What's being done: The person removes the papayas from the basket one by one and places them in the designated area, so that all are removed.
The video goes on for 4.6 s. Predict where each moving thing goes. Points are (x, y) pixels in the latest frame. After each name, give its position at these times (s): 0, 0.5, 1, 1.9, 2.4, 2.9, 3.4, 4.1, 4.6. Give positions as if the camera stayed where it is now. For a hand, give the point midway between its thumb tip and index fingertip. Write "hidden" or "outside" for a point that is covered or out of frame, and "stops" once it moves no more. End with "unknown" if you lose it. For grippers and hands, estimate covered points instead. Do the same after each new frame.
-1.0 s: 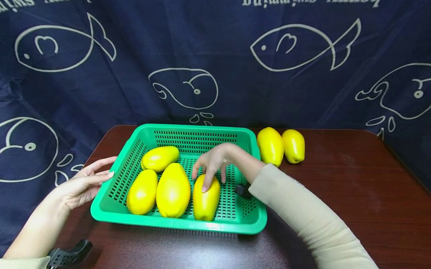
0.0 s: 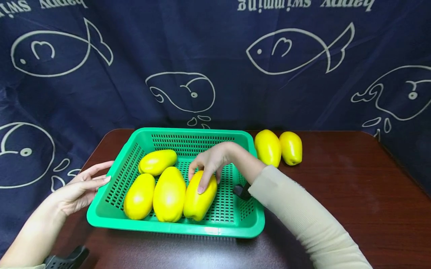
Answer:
small yellow papaya: (200, 196) (187, 171) (188, 149) (193, 139) (199, 133) (211, 125) (222, 121) (229, 119) (236, 119)
right hand: (199, 188) (194, 161) (196, 144) (202, 134) (206, 130) (216, 122) (228, 119) (235, 119) (243, 119)

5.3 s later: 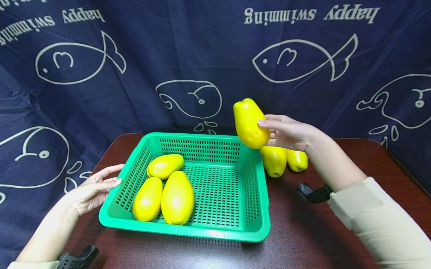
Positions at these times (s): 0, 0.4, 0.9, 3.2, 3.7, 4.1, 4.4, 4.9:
small yellow papaya: (251, 123) (263, 120) (276, 119) hidden hidden hidden (322, 136) (321, 139)
right hand: (258, 123) (271, 120) (284, 119) unknown

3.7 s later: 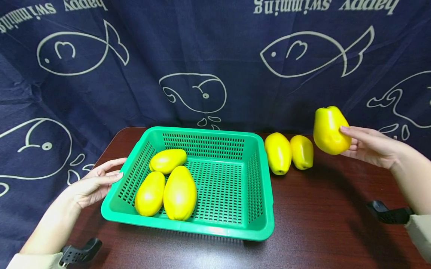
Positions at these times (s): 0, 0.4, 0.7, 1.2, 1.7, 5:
small yellow papaya: hidden hidden (331, 134) (329, 138) (330, 144) (330, 153)

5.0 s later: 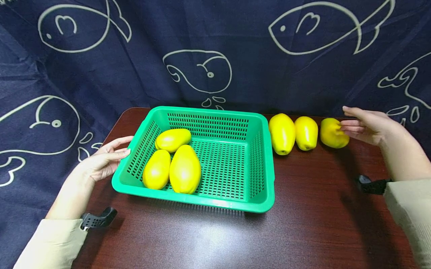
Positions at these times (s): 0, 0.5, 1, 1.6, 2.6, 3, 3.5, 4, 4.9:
right hand: (347, 111) (315, 104) (289, 103) (255, 105) (216, 115) (201, 129) (197, 150) (195, 160) (191, 165)

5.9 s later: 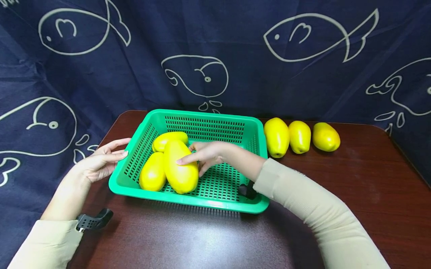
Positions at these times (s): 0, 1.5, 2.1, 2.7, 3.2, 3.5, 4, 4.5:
large yellow papaya: (181, 167) (180, 146) (182, 140) (185, 139) (194, 135) (199, 135) (205, 141) (214, 146)
right hand: (187, 159) (188, 140) (191, 133) (193, 131) (204, 127) (209, 127) (215, 132) (223, 137)

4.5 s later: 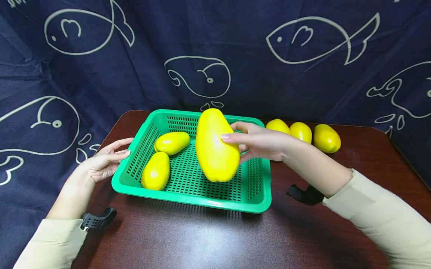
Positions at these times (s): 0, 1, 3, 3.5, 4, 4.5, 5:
large yellow papaya: (218, 146) (248, 147) hidden hidden (293, 171) (294, 176) (291, 180)
right hand: (226, 137) (258, 140) unknown

